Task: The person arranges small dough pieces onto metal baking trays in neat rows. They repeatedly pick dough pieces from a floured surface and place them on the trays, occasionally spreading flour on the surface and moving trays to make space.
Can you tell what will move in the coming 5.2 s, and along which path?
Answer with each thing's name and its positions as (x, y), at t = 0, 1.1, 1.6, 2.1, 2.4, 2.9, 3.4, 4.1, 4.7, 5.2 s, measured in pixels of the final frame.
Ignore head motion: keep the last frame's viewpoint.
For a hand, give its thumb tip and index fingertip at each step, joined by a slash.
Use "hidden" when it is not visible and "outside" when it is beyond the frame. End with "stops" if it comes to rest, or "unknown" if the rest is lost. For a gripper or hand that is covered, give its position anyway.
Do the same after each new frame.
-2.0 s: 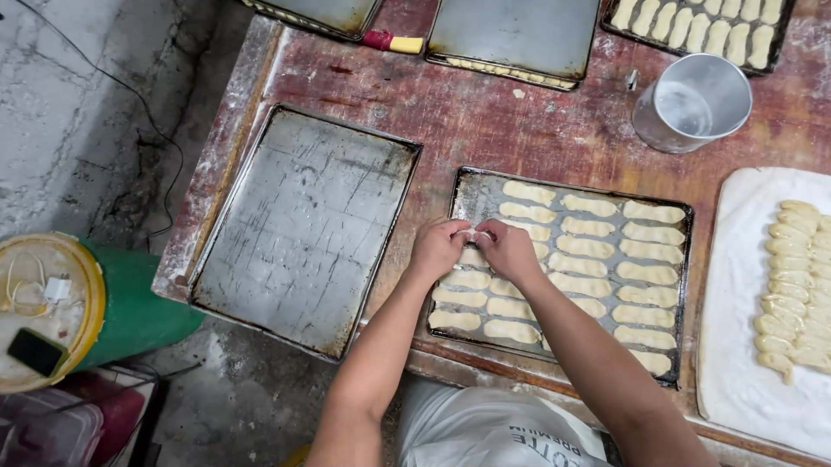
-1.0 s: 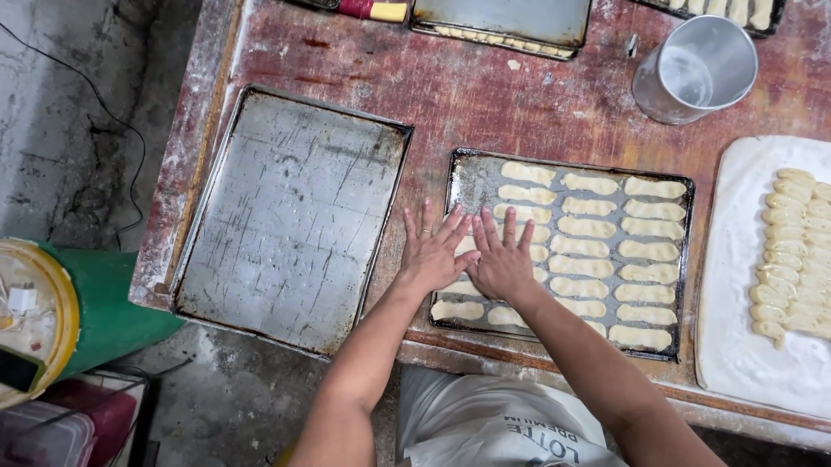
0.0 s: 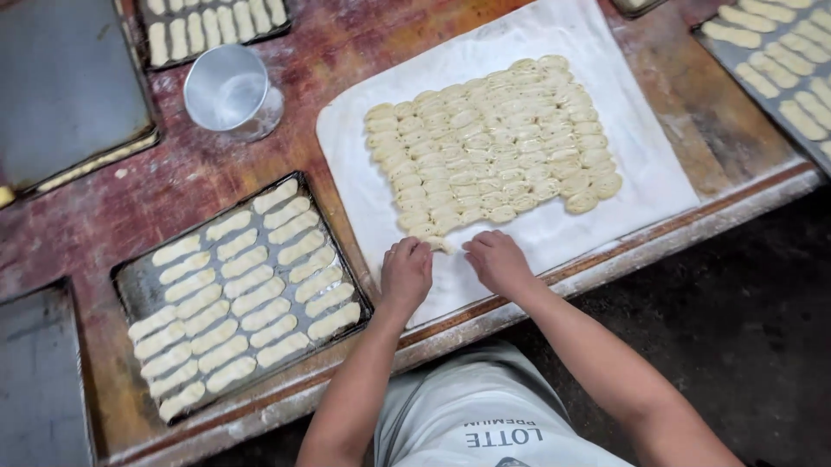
oblong dough piece: (436, 244) (183, 329) (154, 300) (138, 309) (127, 330) (117, 319) (142, 321) (141, 300) stops
oblong dough piece: (582, 202) (582, 202) (582, 202) (582, 202) (582, 202) (582, 202) (582, 202) (582, 202) (580, 208) (539, 224)
left hand: (430, 256)/(428, 248) (201, 330)/(199, 318) (147, 305)/(146, 300) (139, 314)/(135, 304) (128, 335)/(125, 305) (116, 336)/(111, 308) (135, 336)/(130, 308) (195, 300)/(175, 274) (577, 221)/(577, 206) (535, 223)/(530, 223)
right hand: (466, 254)/(464, 250) (190, 331)/(185, 319) (162, 296)/(168, 289) (145, 309)/(152, 305) (137, 342)/(135, 306) (125, 348)/(133, 299) (131, 353)/(138, 310) (276, 310)/(261, 279) (590, 213)/(584, 204) (548, 222)/(542, 218)

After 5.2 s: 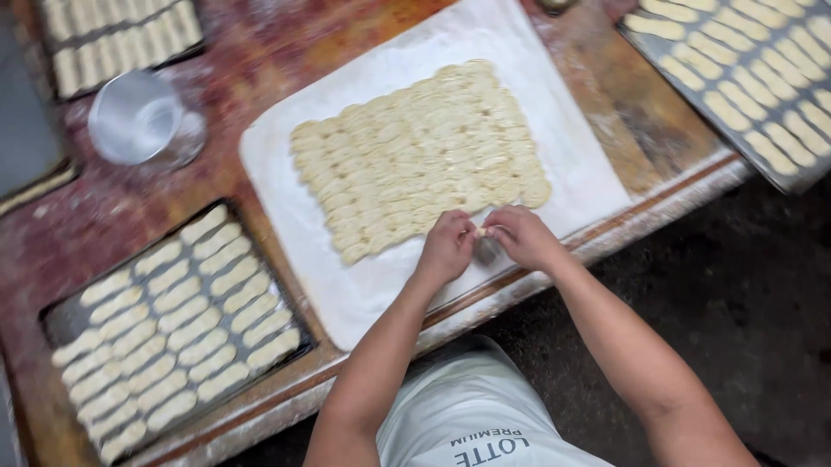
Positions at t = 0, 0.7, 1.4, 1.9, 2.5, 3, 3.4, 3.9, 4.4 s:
oblong dough piece: (480, 232) (43, 352) (20, 349) (41, 357) (62, 333) stops
oblong dough piece: hidden hidden hidden hidden hidden (529, 191) (545, 190) (516, 212) (215, 284)
left hand: (475, 232)/(471, 231) (105, 332)/(100, 320) (55, 340)/(53, 329) (56, 366)/(50, 334) (91, 339)/(75, 311) (423, 243)/(419, 230) (540, 211)/(539, 192) (508, 213)/(508, 214) (226, 292)/(220, 262)
right hand: (487, 231)/(482, 226) (106, 330)/(101, 318) (64, 335)/(72, 324) (73, 364)/(77, 323) (180, 358)/(170, 318) (451, 248)/(450, 228) (549, 205)/(541, 192) (525, 210)/(523, 210) (233, 264)/(223, 258)

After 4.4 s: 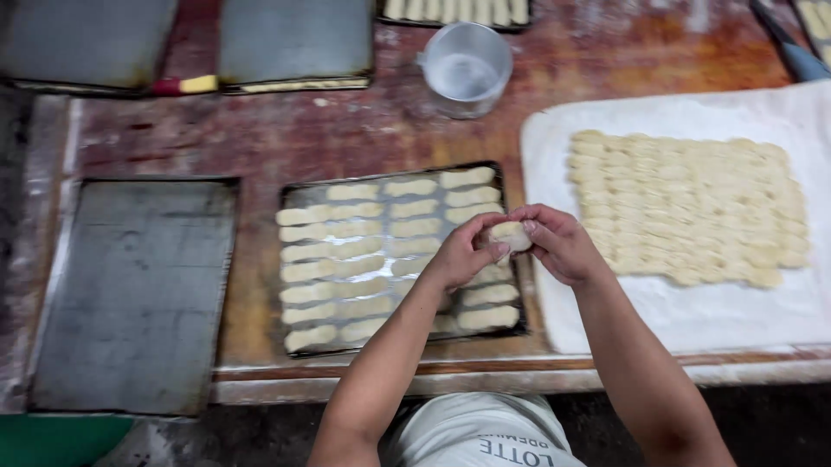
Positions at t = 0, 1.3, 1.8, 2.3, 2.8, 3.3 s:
oblong dough piece: (509, 235) (510, 253) (306, 190) (305, 195) (294, 205) (285, 189)
left hand: (507, 247)/(504, 218) (506, 255)/(507, 238) (300, 195)/(301, 184) (304, 199)/(302, 190) (302, 210)/(295, 185) (277, 212)/(261, 182)
right hand: (528, 224)/(516, 216) (521, 254)/(518, 239) (312, 194)/(315, 183) (316, 199)/(319, 194) (305, 224)/(303, 186) (299, 227)/(318, 184)

